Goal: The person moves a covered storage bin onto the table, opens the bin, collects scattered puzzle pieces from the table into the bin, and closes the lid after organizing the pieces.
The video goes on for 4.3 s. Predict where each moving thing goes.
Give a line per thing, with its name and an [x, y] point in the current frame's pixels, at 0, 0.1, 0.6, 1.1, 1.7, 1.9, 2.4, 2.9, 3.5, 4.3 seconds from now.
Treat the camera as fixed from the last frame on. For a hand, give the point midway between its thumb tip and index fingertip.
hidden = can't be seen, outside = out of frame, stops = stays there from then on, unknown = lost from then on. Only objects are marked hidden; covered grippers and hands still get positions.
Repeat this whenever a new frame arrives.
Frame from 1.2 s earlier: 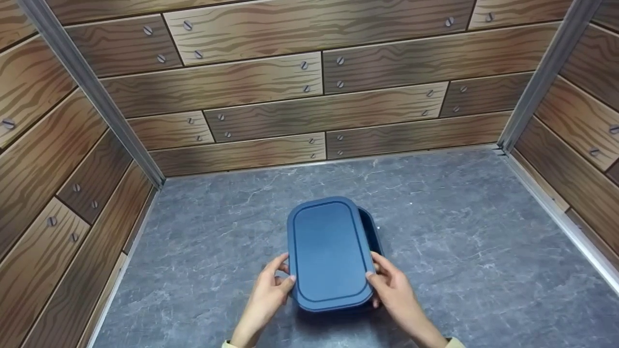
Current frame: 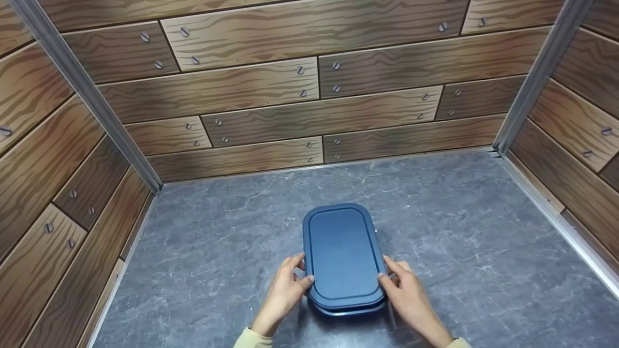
left hand: [319, 267] [319, 267] [320, 269] [320, 272] [320, 272] [323, 267] [341, 265] unknown
right hand: [387, 266] [387, 266] [388, 268] [389, 271] [390, 274] [387, 268] [357, 261] [354, 258] [352, 234] unknown

